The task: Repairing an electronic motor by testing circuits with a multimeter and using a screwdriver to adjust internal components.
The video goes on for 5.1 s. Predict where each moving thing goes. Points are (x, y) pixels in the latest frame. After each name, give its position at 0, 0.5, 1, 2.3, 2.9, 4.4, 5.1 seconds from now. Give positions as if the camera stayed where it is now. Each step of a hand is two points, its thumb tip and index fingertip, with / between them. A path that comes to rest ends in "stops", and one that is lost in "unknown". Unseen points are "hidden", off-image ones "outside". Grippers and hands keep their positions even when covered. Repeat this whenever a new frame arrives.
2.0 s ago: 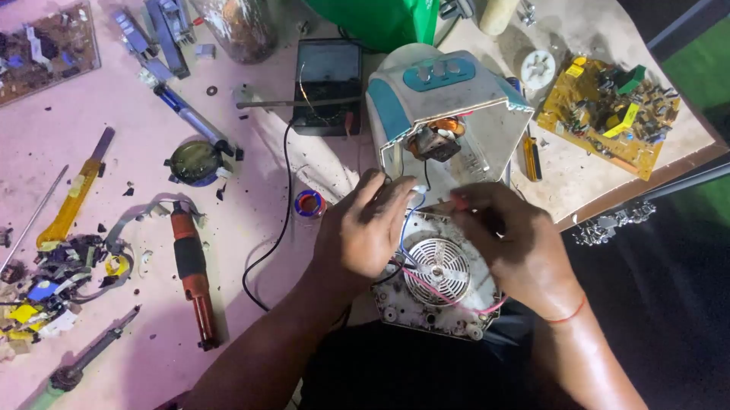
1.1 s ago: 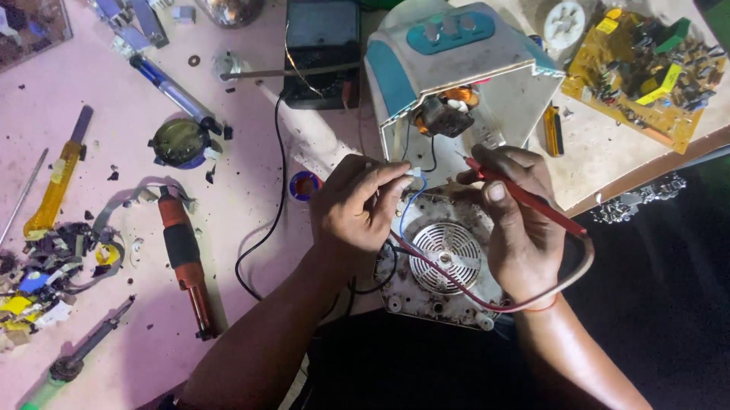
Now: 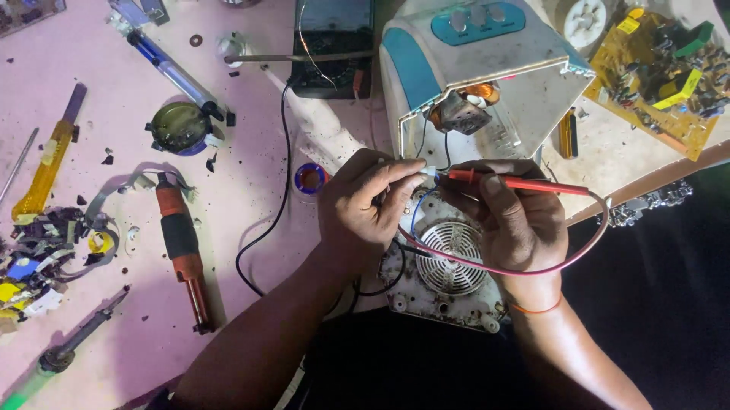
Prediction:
red multimeter probe: (513, 182) (508, 174) (502, 171) (506, 178) (505, 178) (502, 171) (466, 193)
left hand: (418, 178)/(422, 163) (415, 178)/(420, 164) (415, 178)/(421, 164) (421, 176)/(425, 164) (424, 172)/(423, 164) (415, 181)/(421, 167) (377, 187)/(410, 161)
right hand: (492, 184)/(483, 168) (485, 172)/(474, 164) (482, 171)/(468, 170) (484, 172)/(463, 190) (482, 176)/(473, 169) (481, 178)/(470, 154) (558, 251)/(552, 245)

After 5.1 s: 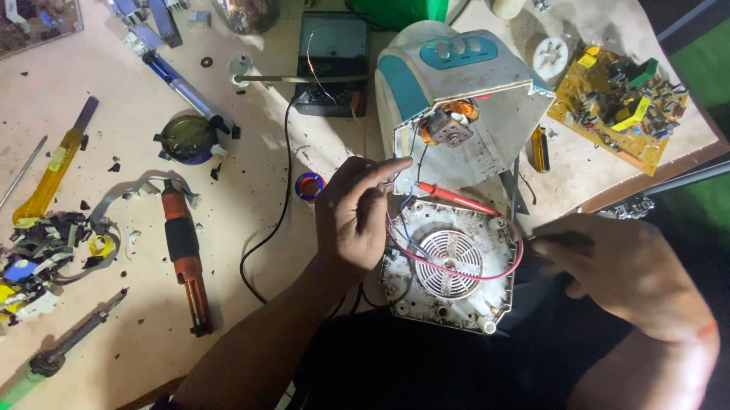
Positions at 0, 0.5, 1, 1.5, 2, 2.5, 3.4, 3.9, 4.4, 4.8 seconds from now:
black multimeter probe: hidden (384, 226) (395, 225) (425, 236) (424, 224) (419, 218) (424, 222) (426, 219) (433, 224) (455, 243)
left hand: (378, 187)/(407, 164) (366, 183)/(393, 171) (379, 175)/(380, 162) (377, 161)/(381, 163) (380, 161)/(378, 172) (378, 162)/(380, 173) (380, 160)/(403, 176) (378, 158)/(405, 177) (384, 165)/(393, 184) (374, 155)/(385, 175)
right hand: (538, 250)/(533, 246) (388, 279)/(399, 270) (398, 287)/(395, 235) (424, 254)/(421, 228) (423, 238)/(422, 214) (420, 229)/(416, 202) (415, 230)/(412, 202) (417, 227)/(417, 199) (421, 230)/(419, 199) (443, 276)/(441, 226)

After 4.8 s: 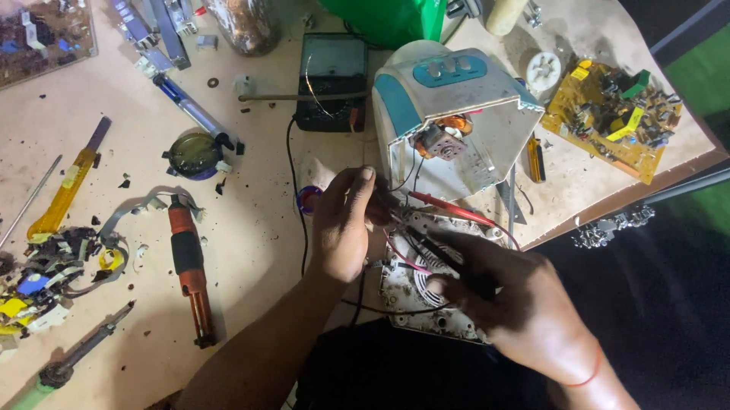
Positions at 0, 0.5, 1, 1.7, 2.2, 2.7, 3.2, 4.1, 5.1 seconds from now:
black multimeter probe: (445, 256) (488, 234) (494, 240) (527, 277) (501, 367) (284, 248) (276, 240) stops
left hand: (368, 172)/(380, 191) (389, 187)/(383, 181) (403, 199)/(385, 178) (401, 212)/(408, 201) (479, 384)/(487, 352) (283, 263)/(280, 247) (369, 248)/(417, 209) (403, 244)/(420, 193) (349, 298)/(352, 294)
right hand: (435, 288)/(433, 239) (488, 278)/(500, 181) (491, 252)/(494, 227) (526, 289)/(517, 271) (503, 392)/(499, 359) (443, 225)/(454, 194) (426, 213)/(422, 193) (422, 209)/(421, 190) (433, 223)/(435, 207)

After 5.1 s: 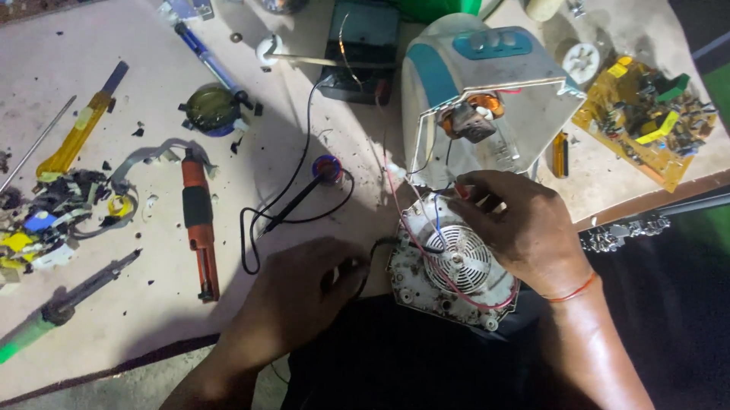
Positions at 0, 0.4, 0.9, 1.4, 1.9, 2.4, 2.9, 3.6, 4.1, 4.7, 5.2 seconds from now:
red multimeter probe: (468, 192) (457, 195) (470, 198) (484, 202) (498, 205) (498, 207) (500, 202) (501, 201) (502, 200) hidden hidden
left hand: (361, 270)/(364, 266) (369, 302)/(370, 289) (407, 250)/(409, 235) (414, 234)/(413, 216) (448, 186)/(447, 176) (445, 188)/(445, 186) (441, 185)/(440, 186) (445, 193)/(443, 190) (446, 188)/(448, 184) (448, 188)/(423, 184) (447, 199)/(438, 205)
right hand: (455, 205)/(459, 189) (450, 205)/(454, 184) (461, 182)/(459, 176) (454, 183)/(453, 171) (457, 186)/(456, 181) (455, 191)/(456, 190) (451, 191)/(457, 186) (456, 199)/(458, 192) (464, 195)/(460, 184) (464, 192)/(461, 182) (471, 196)/(469, 185)

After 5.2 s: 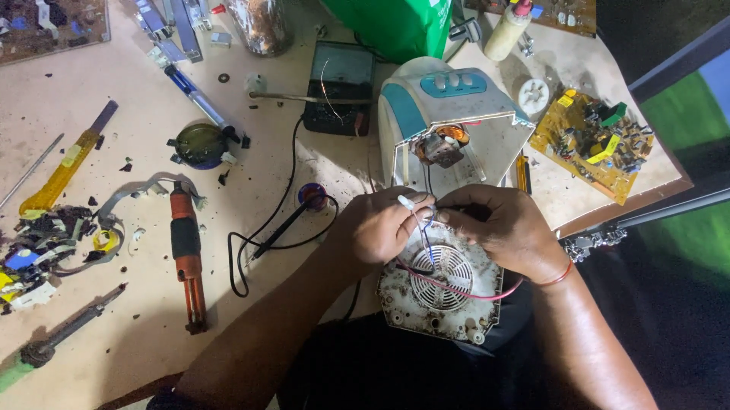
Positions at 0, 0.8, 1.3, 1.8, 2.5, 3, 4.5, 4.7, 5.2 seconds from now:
red multimeter probe: hidden hidden hidden hidden (366, 240) (346, 214) hidden hidden hidden
white and teal mixer housing with motor: (451, 131) (451, 131) (451, 131) (451, 131) (451, 131) (451, 131) (483, 191) (479, 189) (458, 183)
left hand: (423, 219)/(416, 225) (425, 235)/(424, 231) (437, 227)/(423, 220) (415, 206)/(417, 209) (332, 278)/(357, 235) (339, 232)/(326, 184) (419, 195)/(407, 152) (410, 186)/(409, 143) (388, 187)/(383, 127)
right hand: (443, 215)/(441, 205) (444, 214)/(443, 206) (447, 221)/(448, 210) (466, 209)/(457, 191) (462, 234)/(450, 184) (535, 183)/(538, 156) (571, 143)/(564, 144) (547, 169)/(548, 169) (525, 166)/(527, 163)

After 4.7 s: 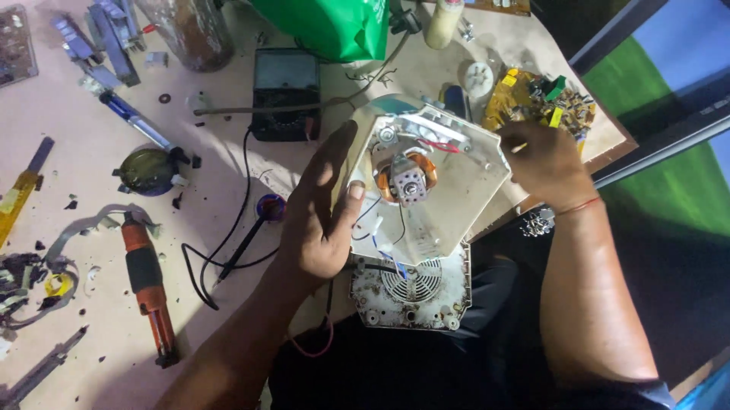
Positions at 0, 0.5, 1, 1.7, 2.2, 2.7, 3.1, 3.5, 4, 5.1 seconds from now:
white and teal mixer housing with motor: (422, 180) (400, 177) (402, 182) (391, 188) (409, 187) (409, 178) (410, 171) (409, 171) (404, 160) (414, 147)
long blue-handled screwdriver: (455, 102) (455, 102) (455, 102) (474, 121) (649, 212) (573, 245) (541, 243) (534, 235) (522, 227) (528, 161)
left hand: (353, 186)/(341, 144) (330, 190)/(314, 131) (341, 206)/(327, 141) (331, 212)/(348, 181) (347, 226)/(362, 183) (349, 217)/(359, 173) (350, 213)/(362, 167) (349, 216)/(361, 167) (345, 199)/(352, 147) (347, 199)/(351, 119)
right hand: (495, 150)/(497, 150) (473, 149)/(476, 146) (474, 130)/(476, 146) (467, 120)/(470, 118) (657, 220)/(648, 158) (599, 247)/(652, 242) (544, 233)/(670, 280) (543, 224)/(585, 239) (500, 216)/(561, 232) (520, 131)/(654, 58)

